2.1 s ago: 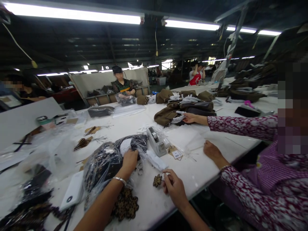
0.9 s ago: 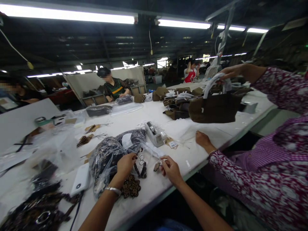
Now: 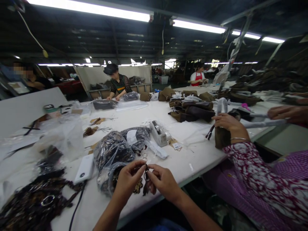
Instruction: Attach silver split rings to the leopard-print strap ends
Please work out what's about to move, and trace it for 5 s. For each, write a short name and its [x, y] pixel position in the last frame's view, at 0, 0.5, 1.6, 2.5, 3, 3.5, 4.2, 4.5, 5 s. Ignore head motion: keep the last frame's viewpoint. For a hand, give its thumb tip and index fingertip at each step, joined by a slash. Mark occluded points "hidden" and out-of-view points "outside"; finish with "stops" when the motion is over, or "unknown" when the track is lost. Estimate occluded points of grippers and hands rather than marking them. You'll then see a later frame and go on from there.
leopard-print strap: [145, 183] [140, 200] hidden hidden hidden hidden hidden hidden hidden
silver split ring: hidden hidden [140, 162] [144, 163] [145, 183] [146, 190] [146, 190] [148, 180] [141, 180]
leopard flower charm: hidden hidden hidden [138, 182] [135, 172] [141, 186] [138, 182] [140, 190] [139, 192]
left hand: [145, 167]/[145, 165] [145, 176]/[147, 177] [11, 182]/[6, 175] [138, 188]/[142, 178] [135, 168]/[136, 167] [140, 179]/[142, 180] [133, 179]/[135, 179] [139, 188]/[141, 188] [139, 184]/[140, 186]
right hand: [148, 173]/[145, 169] [149, 167]/[148, 168] [146, 169]/[144, 166] [146, 164]/[144, 162] [144, 179]/[141, 181] [146, 187]/[140, 189] [147, 187]/[142, 190] [147, 177]/[146, 181] [143, 176]/[141, 183]

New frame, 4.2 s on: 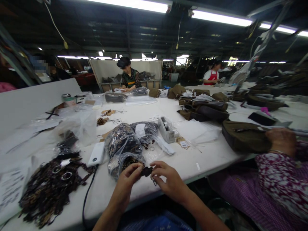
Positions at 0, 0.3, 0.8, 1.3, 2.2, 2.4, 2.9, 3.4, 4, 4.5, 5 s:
silver split ring: [154, 180] [156, 171] [150, 170] [153, 171] [154, 171] [155, 170] [154, 181] [156, 186] [162, 165] [168, 167] [165, 173]
leopard flower charm: [147, 171] [148, 179] [148, 180] [149, 177] [152, 188] [147, 182] [149, 187] [151, 192] hidden hidden hidden
left hand: [142, 169]/[143, 169] [148, 177]/[149, 178] [148, 173]/[149, 176] [150, 176]/[150, 178] [152, 177]/[153, 181] [148, 175]/[149, 177] [149, 179]/[151, 181] [150, 180]/[150, 180] [153, 155]/[154, 157] [150, 149]/[148, 147] [151, 149]/[149, 145]
right hand: [155, 177]/[150, 179] [155, 169]/[154, 172] [153, 167]/[149, 173] [154, 166]/[153, 172] [153, 168]/[152, 172] [155, 166]/[153, 171] [152, 174]/[155, 177] [154, 178]/[156, 182] [162, 162]/[163, 164] [169, 164]/[168, 166] [166, 169]/[165, 171]

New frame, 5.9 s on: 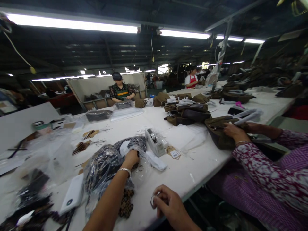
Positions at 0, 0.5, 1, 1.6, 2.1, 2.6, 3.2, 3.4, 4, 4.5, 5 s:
silver split ring: [154, 201] [156, 201] [161, 199] [167, 202] [162, 214] [143, 204] outside outside outside hidden hidden
bunch of leopard-print straps: [136, 163] [135, 164] [140, 178] [139, 184] stops
leopard-print strap: hidden hidden hidden hidden [147, 218] outside outside outside outside hidden hidden
left hand: [139, 155]/[138, 151] [138, 177]/[138, 166] [139, 217]/[145, 195] [133, 198]/[138, 198] [141, 207]/[148, 203] [117, 217]/[124, 208] outside outside outside [99, 222]/[105, 211] [117, 209]/[121, 206]
right hand: [153, 197]/[154, 198] [156, 196]/[156, 197] [160, 195]/[161, 195] [166, 198]/[166, 198] [162, 211]/[162, 209] [144, 202]/[145, 200] outside outside outside [145, 225]/[140, 223] [156, 205]/[152, 202]

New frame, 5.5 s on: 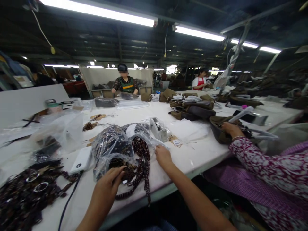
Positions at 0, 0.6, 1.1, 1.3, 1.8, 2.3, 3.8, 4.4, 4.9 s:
leopard flower charm: [128, 170] [137, 178] [140, 183] [137, 181] [140, 189] [142, 192] [144, 211] [147, 214] hidden
silver split ring: hidden [150, 177] [142, 193] [145, 187] [148, 179] [144, 183] [148, 199] [150, 206] [157, 192]
left hand: [124, 173]/[126, 168] [134, 175]/[134, 171] [138, 181]/[139, 181] [133, 179]/[135, 180] [141, 186]/[143, 190] [140, 189]/[143, 190] [143, 199]/[145, 201] [145, 197]/[147, 197] [139, 167]/[140, 164]
right hand: [158, 151]/[155, 152] [152, 176]/[150, 181] [147, 189]/[146, 196] [148, 183]/[148, 189] [151, 176]/[149, 181] [147, 182]/[146, 185] [146, 191]/[147, 197] [151, 202]/[147, 185] [160, 185]/[156, 177]

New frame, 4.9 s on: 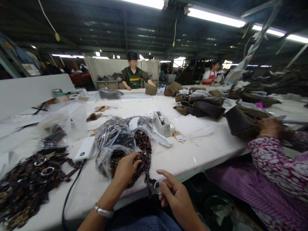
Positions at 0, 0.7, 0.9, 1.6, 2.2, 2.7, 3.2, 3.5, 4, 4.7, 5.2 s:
silver split ring: [157, 187] [154, 182] [152, 186] [137, 205] hidden hidden hidden hidden hidden hidden hidden
leopard-print strap: [141, 162] [145, 205] [149, 203] [132, 217] hidden hidden hidden hidden hidden hidden hidden
left hand: [140, 160]/[141, 158] [139, 182]/[142, 179] [146, 189]/[148, 188] [133, 203]/[138, 193] unknown
right hand: [160, 181]/[157, 172] [157, 176]/[154, 176] [153, 178]/[152, 182] [140, 206]/[136, 188] [161, 178]/[156, 170] [154, 170]/[150, 166] [151, 154]/[144, 150] [154, 148]/[148, 145] [147, 151]/[143, 150] [152, 148]/[147, 144] [154, 146]/[153, 136]

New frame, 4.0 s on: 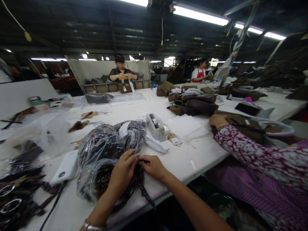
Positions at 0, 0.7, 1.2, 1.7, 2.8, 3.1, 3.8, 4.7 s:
silver split ring: hidden hidden [140, 153] [137, 149] [141, 205] [144, 199] [137, 200] [139, 210]
leopard flower charm: hidden hidden hidden hidden hidden [119, 179] [133, 197] [134, 226]
left hand: [135, 160]/[138, 156] [143, 153]/[146, 153] [138, 155]/[137, 155] [137, 151]/[137, 152] [123, 199]/[129, 192] [112, 193]/[121, 183] [127, 205]/[130, 194] [137, 213]/[141, 204]
right hand: [140, 162]/[136, 162] [147, 158]/[140, 153] [148, 155]/[146, 144] [151, 152]/[149, 143] [144, 200]/[142, 196] [143, 200]/[142, 195] [137, 203]/[131, 200] [142, 228]/outside

